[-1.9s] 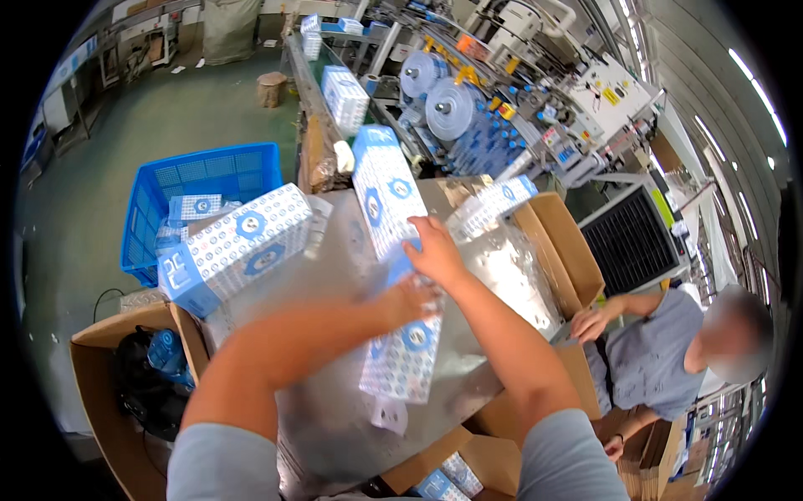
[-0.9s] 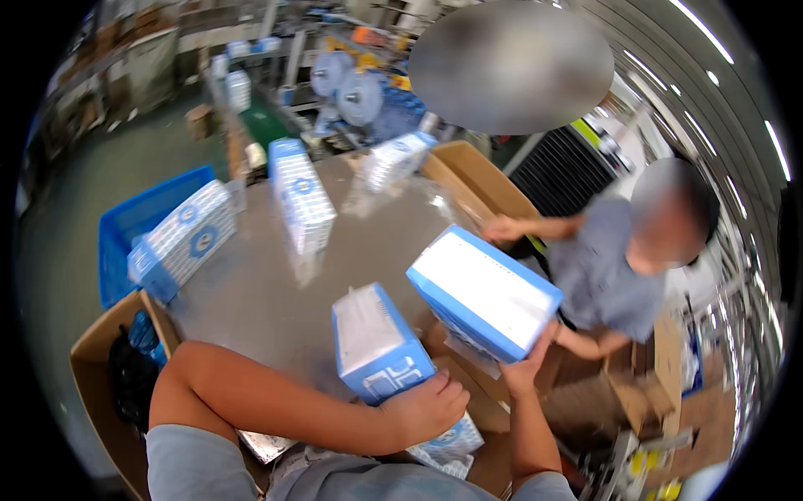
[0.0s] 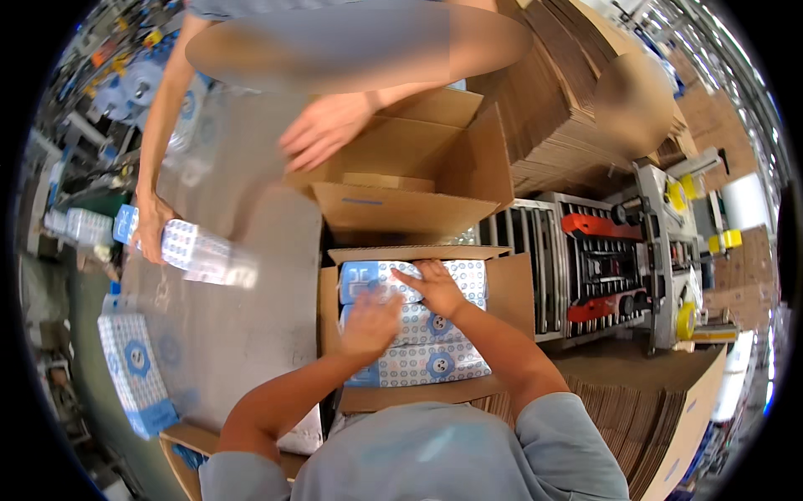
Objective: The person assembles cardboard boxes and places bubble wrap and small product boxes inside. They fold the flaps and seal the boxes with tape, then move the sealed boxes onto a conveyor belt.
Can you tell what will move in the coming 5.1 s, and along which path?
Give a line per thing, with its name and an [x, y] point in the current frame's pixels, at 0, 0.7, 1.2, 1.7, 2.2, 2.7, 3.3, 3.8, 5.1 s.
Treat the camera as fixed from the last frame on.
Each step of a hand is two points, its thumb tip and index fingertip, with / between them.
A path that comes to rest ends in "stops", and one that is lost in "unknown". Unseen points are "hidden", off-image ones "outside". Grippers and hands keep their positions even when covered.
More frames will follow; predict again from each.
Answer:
blue and white tissue pack: [414, 324] [501, 287] [559, 241] hidden hidden hidden hidden hidden hidden
blue and white tissue pack: [414, 281] [508, 247] [573, 222] hidden hidden hidden hidden hidden hidden
blue and white tissue pack: [418, 364] [504, 322] [554, 259] hidden hidden hidden hidden hidden hidden
brown cardboard carton: [424, 328] [504, 287] [566, 254] [578, 248] [600, 250] [662, 290] [662, 290] [662, 290] hidden
brown cardboard carton: [694, 426] [694, 426] [694, 426] [694, 426] [694, 426] [694, 426] [715, 376] [489, 301] [482, 340]
left hand: [388, 324]/[386, 293] [400, 294]/[379, 277] [517, 298]/[508, 253] [516, 273]/[496, 244] [562, 266]/[555, 238] [370, 339]/[367, 330] [482, 309]/[495, 258] [394, 299]/[368, 283] [465, 351]/[463, 308]
right hand: [427, 293]/[396, 274] [561, 260]/[564, 249] [548, 239]/[548, 232] [552, 271]/[560, 248] [590, 261]/[602, 249] [644, 371]/[669, 363] unknown

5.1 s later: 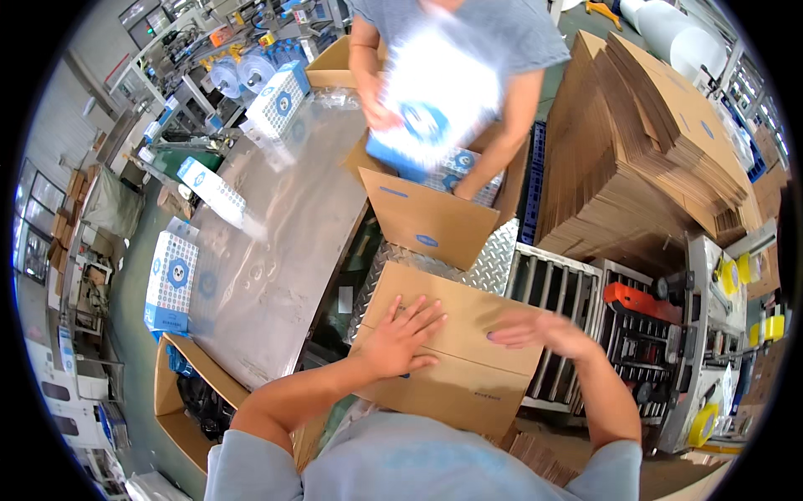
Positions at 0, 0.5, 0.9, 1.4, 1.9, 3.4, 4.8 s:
brown cardboard carton: [445, 351] [436, 327] [448, 332] [485, 330] [435, 290] [427, 280] [427, 280]
bunch of clear plastic pieces: hidden hidden hidden hidden hidden [272, 407] [300, 401]
left hand: [435, 363]/[445, 319] [343, 333]/[359, 286] [400, 331]/[402, 284] [394, 334]/[403, 321] [239, 379]/[243, 381] [237, 398]/[239, 397] [298, 426]/[327, 416]
right hand: [538, 326]/[510, 311] [569, 388]/[562, 380] [429, 363]/[435, 347] [561, 376]/[570, 360] [480, 336]/[477, 336] [282, 402]/[270, 398] [261, 385]/[266, 369]

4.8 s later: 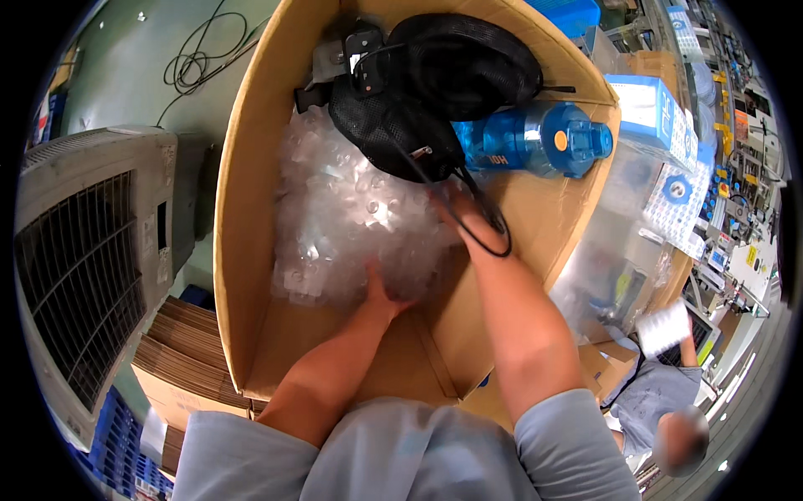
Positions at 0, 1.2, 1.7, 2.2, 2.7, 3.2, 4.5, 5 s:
bunch of clear plastic pieces: [401, 244] [411, 270] [462, 370] [561, 268] [585, 193] [597, 202] [620, 225] [620, 225]
blue and white tissue pack: [678, 200] [678, 200] [678, 200] [678, 200] [678, 200] [678, 200] [684, 381] [615, 430]
blue and white tissue pack: hidden [692, 172] [692, 172] [692, 172] [692, 172] [692, 172] [692, 172] [638, 261]
left hand: [366, 258]/[381, 277] [394, 242]/[412, 242] [449, 361]/[482, 322] [557, 221]/[563, 221] [602, 165]/[549, 133] [590, 158]/[599, 155] [657, 195]/[677, 204] [654, 267]/[662, 275]
right hand: [426, 189]/[440, 178] [389, 258]/[398, 226] [506, 413]/[492, 325] [605, 291]/[600, 253] [592, 228]/[598, 215] [591, 257]/[602, 228] [638, 415]/[642, 410] [570, 434]/[580, 440]

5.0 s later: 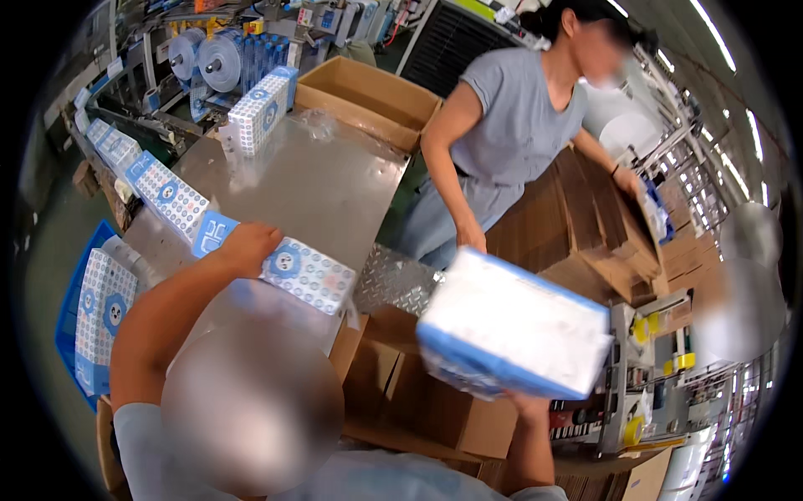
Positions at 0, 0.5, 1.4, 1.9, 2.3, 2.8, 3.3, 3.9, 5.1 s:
blue and white tissue pack: [514, 328] [599, 368] [359, 346] [359, 346] [359, 346] [359, 346] hidden hidden hidden
blue and white tissue pack: [276, 263] [481, 399] [360, 386] [360, 386] [360, 386] hidden hidden hidden hidden
blue and white tissue pack: [169, 194] [169, 194] [214, 265] [289, 205] [552, 234] [545, 345] [376, 344] [380, 333] [380, 333]
blue and white tissue pack: [115, 147] [115, 147] [115, 147] [178, 200] [236, 166] [392, 412] [370, 394] [360, 394] [360, 394]
left hand: [261, 262]/[273, 241] [490, 414]/[515, 402] [190, 200]/[193, 162] [150, 207]/[160, 157] [156, 198]/[147, 145] [383, 407]/[395, 393] [316, 382]/[322, 369] [212, 434]/[195, 409] [357, 353]/[371, 333]
right hand: [500, 391]/[533, 352] [591, 408]/[614, 391] [333, 315]/[343, 309] [271, 176]/[294, 140] [559, 310]/[614, 265] [535, 400]/[561, 350] [384, 342]/[365, 309] [186, 371]/[172, 346] [422, 313]/[418, 310]

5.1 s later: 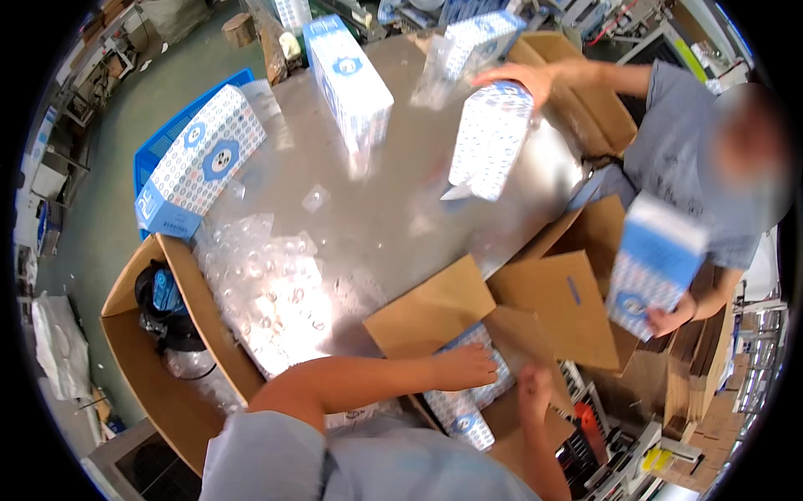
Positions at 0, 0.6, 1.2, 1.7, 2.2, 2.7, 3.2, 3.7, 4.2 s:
brown cardboard carton: [470, 369] [470, 369] [470, 369] [470, 369] [470, 369] [470, 369] [501, 405] [554, 437] [559, 442]
blue and white tissue pack: [457, 413] [457, 413] [457, 413] [457, 413] [457, 413] [457, 413] [499, 439] [573, 458] hidden
blue and white tissue pack: [348, 81] [402, 126] [453, 175] [629, 328] [598, 483] [494, 362] [509, 368] [566, 413] hidden
blue and white tissue pack: [291, 10] [291, 10] [359, 55] [477, 153] [519, 408] [499, 403] [526, 419] [576, 442] hidden
left hand: [475, 381]/[492, 373] [416, 130]/[389, 106] [374, 97]/[386, 52] [407, 131]/[434, 146] [474, 382]/[503, 369] [437, 360]/[465, 338] [396, 311]/[398, 290] [507, 455]/[529, 427] [512, 435]/[522, 407]
right hand: [525, 376]/[525, 374] [435, 231]/[456, 191] [452, 203]/[487, 148] [581, 387]/[627, 375] outside/[592, 496] [484, 379]/[498, 356] [539, 435]/[539, 433] [555, 440]/[556, 432] [543, 438]/[562, 430]

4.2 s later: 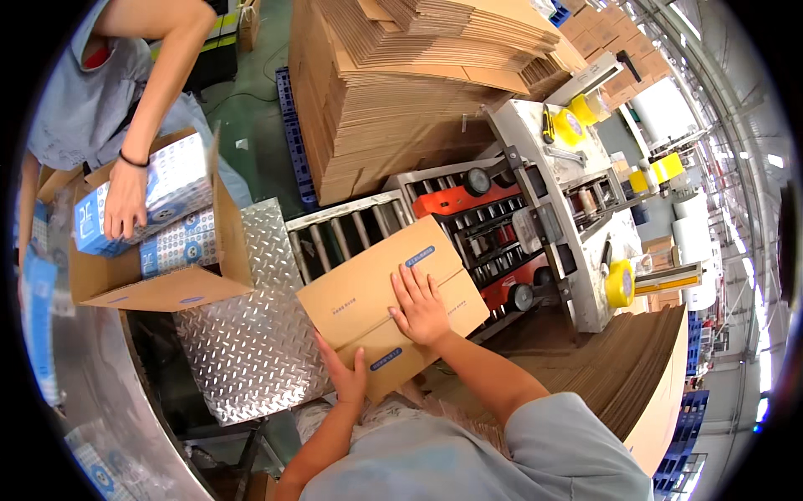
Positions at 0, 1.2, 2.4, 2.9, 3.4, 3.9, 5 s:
brown cardboard carton: [391, 307] [518, 337] hidden hidden hidden hidden hidden
brown cardboard carton: [659, 401] [629, 447] [243, 398] [275, 389] [269, 415] [291, 417] [340, 371]
left hand: [363, 352]/[319, 332] [287, 399]/[289, 391] [155, 437]/[140, 436] outside/[285, 492] [255, 440]/[221, 416] [206, 479]/[177, 437] [263, 427]/[255, 411]
right hand: [392, 310]/[397, 275] [584, 465]/[597, 465] [315, 424]/[329, 413] [306, 413]/[306, 409] [287, 449]/[259, 421] [375, 339]/[370, 339] [434, 345]/[427, 328]

